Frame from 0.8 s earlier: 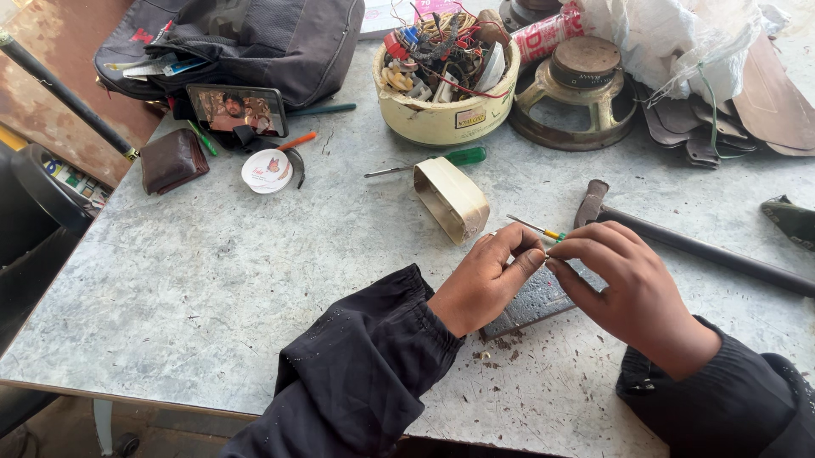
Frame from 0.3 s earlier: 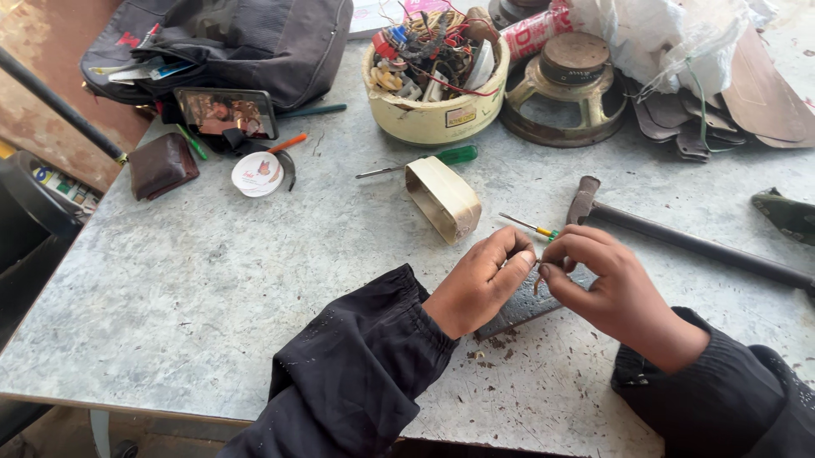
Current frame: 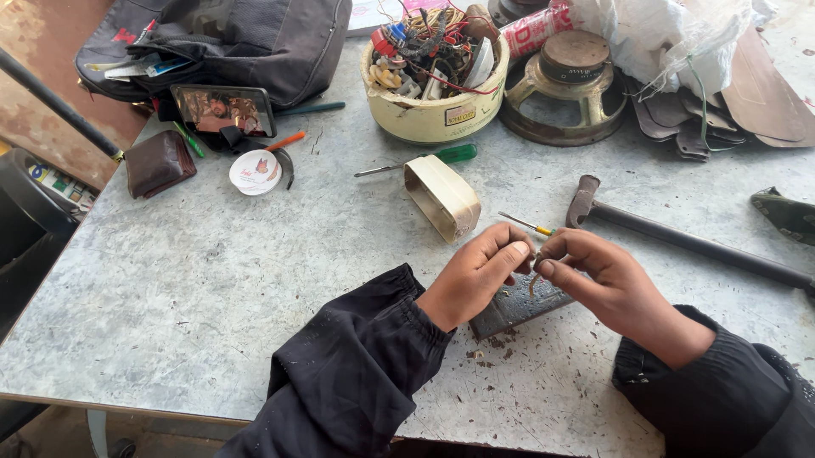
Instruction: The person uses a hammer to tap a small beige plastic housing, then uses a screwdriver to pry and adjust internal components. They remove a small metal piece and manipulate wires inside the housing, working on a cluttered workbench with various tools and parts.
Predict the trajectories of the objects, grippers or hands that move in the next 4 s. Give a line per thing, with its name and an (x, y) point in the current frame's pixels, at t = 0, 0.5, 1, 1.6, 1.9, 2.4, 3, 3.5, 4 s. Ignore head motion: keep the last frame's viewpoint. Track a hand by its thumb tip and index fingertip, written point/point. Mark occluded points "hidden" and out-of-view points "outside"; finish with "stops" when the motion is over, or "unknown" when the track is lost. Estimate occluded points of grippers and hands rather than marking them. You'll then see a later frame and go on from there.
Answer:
small metal component with copper wire: (534, 266) (532, 281) (534, 268) (540, 265) (539, 265) (540, 255) (545, 249) (535, 250) (541, 254)
left hand: (521, 248)/(532, 253) (523, 241)/(529, 241) (534, 255)/(536, 255) (533, 252)/(535, 246) (530, 253)/(530, 252) (522, 248)/(530, 249) (531, 257)/(532, 248) stops
right hand: (542, 271)/(538, 271) (535, 279)/(536, 274) (538, 277)/(543, 264) (542, 273)/(546, 262) (542, 272)/(547, 263) (553, 258)/(547, 247) (557, 258)/(560, 244) (545, 270)/(552, 252) (556, 256)/(546, 245)

